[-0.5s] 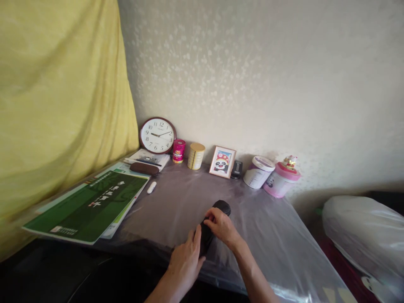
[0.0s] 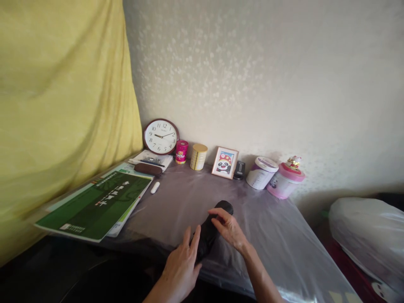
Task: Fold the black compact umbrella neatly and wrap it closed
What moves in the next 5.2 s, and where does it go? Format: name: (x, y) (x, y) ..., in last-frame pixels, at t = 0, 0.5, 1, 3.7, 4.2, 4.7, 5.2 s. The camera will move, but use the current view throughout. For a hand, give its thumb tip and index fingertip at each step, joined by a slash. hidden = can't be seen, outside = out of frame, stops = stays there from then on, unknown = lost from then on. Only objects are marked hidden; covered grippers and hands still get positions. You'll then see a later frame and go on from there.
black compact umbrella: (213, 227) (216, 227) (207, 222) (229, 228) (230, 230) (229, 231) (228, 234)
left hand: (193, 263)/(199, 228) (188, 262)/(202, 232) (186, 242)/(184, 220) (201, 258)/(208, 232) (209, 261)/(209, 228) (206, 269)/(216, 240) (214, 266)/(218, 241)
right hand: (214, 220)/(209, 213) (235, 229)/(230, 226) (246, 236)/(240, 232) (260, 251)/(260, 259) (248, 215)/(240, 204) (227, 202)/(222, 204) (222, 208)/(217, 210)

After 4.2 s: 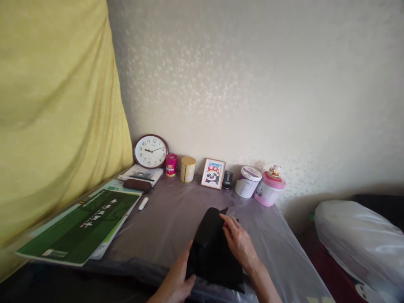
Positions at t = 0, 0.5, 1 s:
left hand: (192, 276)/(193, 242) (188, 285)/(200, 253) (197, 281)/(201, 255)
right hand: (227, 227)/(220, 217) (210, 215)/(205, 217) (206, 220)/(202, 222)

